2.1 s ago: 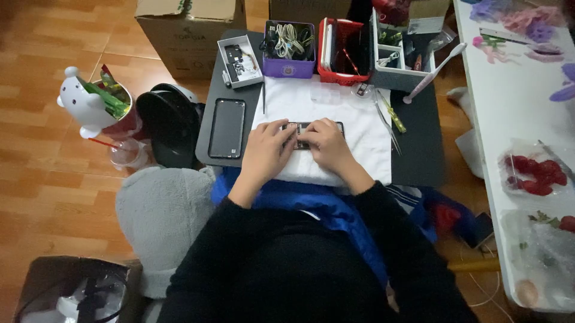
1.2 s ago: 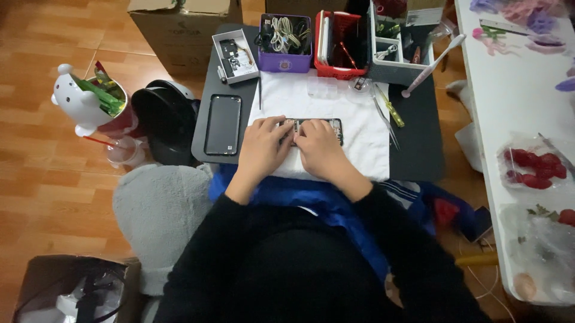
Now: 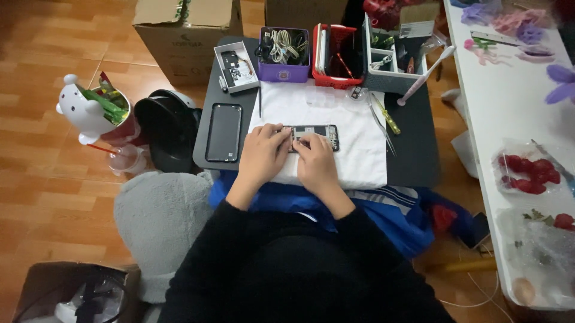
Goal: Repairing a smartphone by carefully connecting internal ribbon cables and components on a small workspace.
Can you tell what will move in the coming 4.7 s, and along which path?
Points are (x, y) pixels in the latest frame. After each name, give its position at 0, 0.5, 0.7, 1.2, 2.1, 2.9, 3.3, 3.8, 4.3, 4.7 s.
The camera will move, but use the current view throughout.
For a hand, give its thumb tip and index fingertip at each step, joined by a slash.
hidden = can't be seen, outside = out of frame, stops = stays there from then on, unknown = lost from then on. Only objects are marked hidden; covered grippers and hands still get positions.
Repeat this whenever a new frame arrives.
small black circuit board: (237, 73) (237, 73) (237, 73) (237, 73) (237, 73) (236, 70) (236, 68) (268, 96) (327, 142) (343, 148)
left hand: (287, 144)/(289, 133) (287, 143)/(291, 132) (288, 144)/(291, 132) (288, 144)/(290, 133) (272, 130)/(280, 129) (240, 77)/(235, 67) (239, 78)/(234, 68) (269, 101)/(268, 95) (324, 139)/(323, 135) (336, 151)/(334, 148)
right hand: (304, 151)/(293, 144) (305, 150)/(293, 142) (302, 152)/(294, 146) (310, 147)/(296, 141) (309, 145)/(297, 140) (305, 142)/(297, 141) (305, 143)/(298, 143) (309, 142)/(301, 141) (325, 144)/(323, 145) (342, 147)/(342, 152)

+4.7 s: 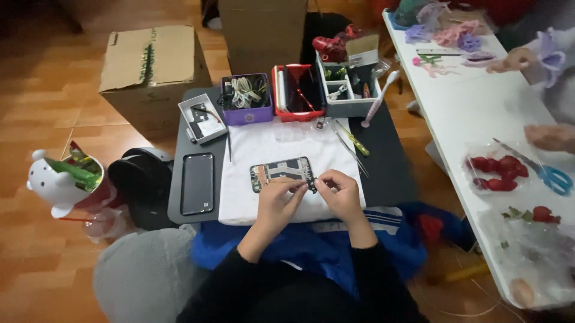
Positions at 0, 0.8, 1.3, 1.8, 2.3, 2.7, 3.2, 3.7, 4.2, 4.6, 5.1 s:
left hand: (308, 186)/(305, 183) (308, 183)/(313, 176) (309, 183)/(311, 181) (309, 181)/(307, 181) (310, 186)/(310, 184) (309, 186)/(309, 183) (308, 184)/(308, 183) (308, 187)/(309, 184) (302, 183)/(303, 181) (303, 172)/(304, 170) (303, 175)/(307, 171)
right hand: (314, 179)/(315, 184) (319, 179)/(318, 182) (321, 178)/(320, 181) (322, 177)/(321, 180) (320, 178)/(319, 180) (320, 177)/(318, 178) (321, 177)/(318, 177) (329, 173)/(327, 175) (327, 173)/(326, 177) (326, 174)/(325, 178) (324, 173)/(320, 169)

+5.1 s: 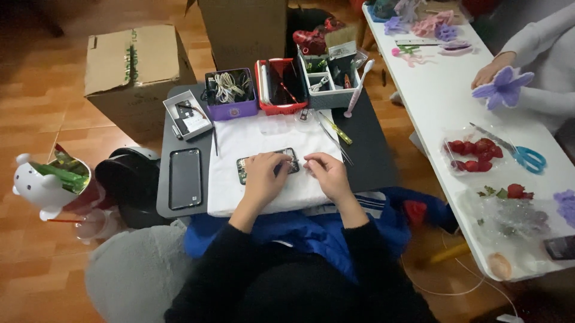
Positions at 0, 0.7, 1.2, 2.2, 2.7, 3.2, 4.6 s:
right hand: (309, 161)/(304, 157) (299, 169)/(297, 163) (300, 168)/(297, 164) (300, 168)/(297, 165) (299, 170)/(295, 166) (297, 172)/(295, 165) (305, 171)/(293, 163)

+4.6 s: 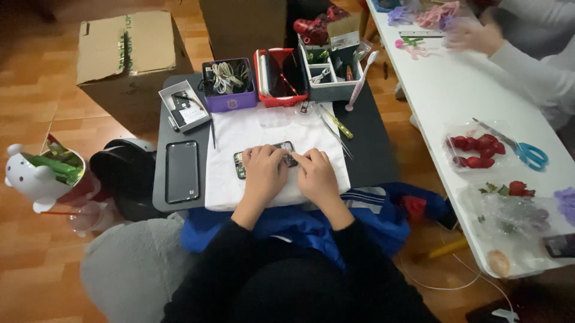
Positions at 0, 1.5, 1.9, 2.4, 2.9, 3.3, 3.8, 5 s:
left hand: (280, 163)/(286, 155) (284, 137)/(292, 129) (280, 141)/(288, 133) (278, 141)/(284, 130) (279, 143)/(284, 127) (277, 143)/(284, 128) (265, 148)/(276, 144) (253, 158)/(265, 148)
right hand: (304, 165)/(293, 157) (302, 168)/(293, 164) (301, 167)/(293, 164) (301, 168)/(293, 163) (299, 165)/(291, 159) (290, 157)/(287, 154) (285, 160)/(284, 152) (285, 157)/(283, 151)

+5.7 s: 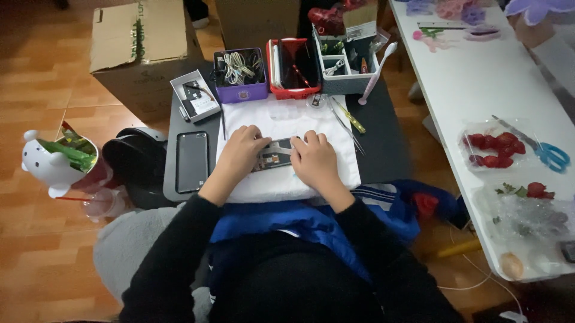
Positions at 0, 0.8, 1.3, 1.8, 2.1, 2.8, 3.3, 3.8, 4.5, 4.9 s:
left hand: (256, 146)/(268, 141) (243, 150)/(252, 147) (243, 151)/(251, 146) (242, 150)/(251, 146) (243, 150)/(252, 146) (243, 150)/(251, 146) (244, 149)/(251, 146) (241, 148)/(250, 144) (240, 147)/(246, 141) (245, 148)/(246, 146)

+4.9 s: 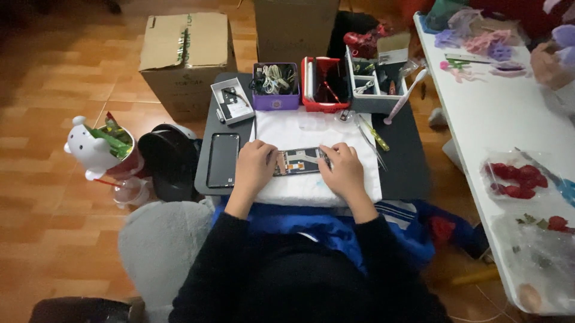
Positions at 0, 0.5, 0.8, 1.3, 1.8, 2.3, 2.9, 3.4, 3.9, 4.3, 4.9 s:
black and copper ribbon cable: (239, 97) (239, 97) (239, 97) (243, 101) (278, 121) (319, 159) (305, 157) (309, 151) (312, 141) (305, 149) (303, 149)
left hand: (275, 152)/(275, 151) (253, 140)/(254, 138) (223, 109)/(225, 105) (237, 99)/(236, 97) (279, 130)/(278, 125) (310, 159)/(312, 154) (293, 156)/(291, 154) (292, 156)/(293, 152) (298, 158)/(300, 151) (294, 161)/(296, 157) (294, 153)/(296, 151)
right hand: (319, 159)/(322, 149) (324, 156)/(322, 150) (325, 154)/(323, 151) (325, 154)/(323, 152) (331, 150)/(324, 149) (333, 152)/(330, 159) (326, 159)/(326, 168) (326, 154)/(324, 156) (325, 155)/(323, 143) (298, 159)/(297, 150) (308, 153)/(303, 154)

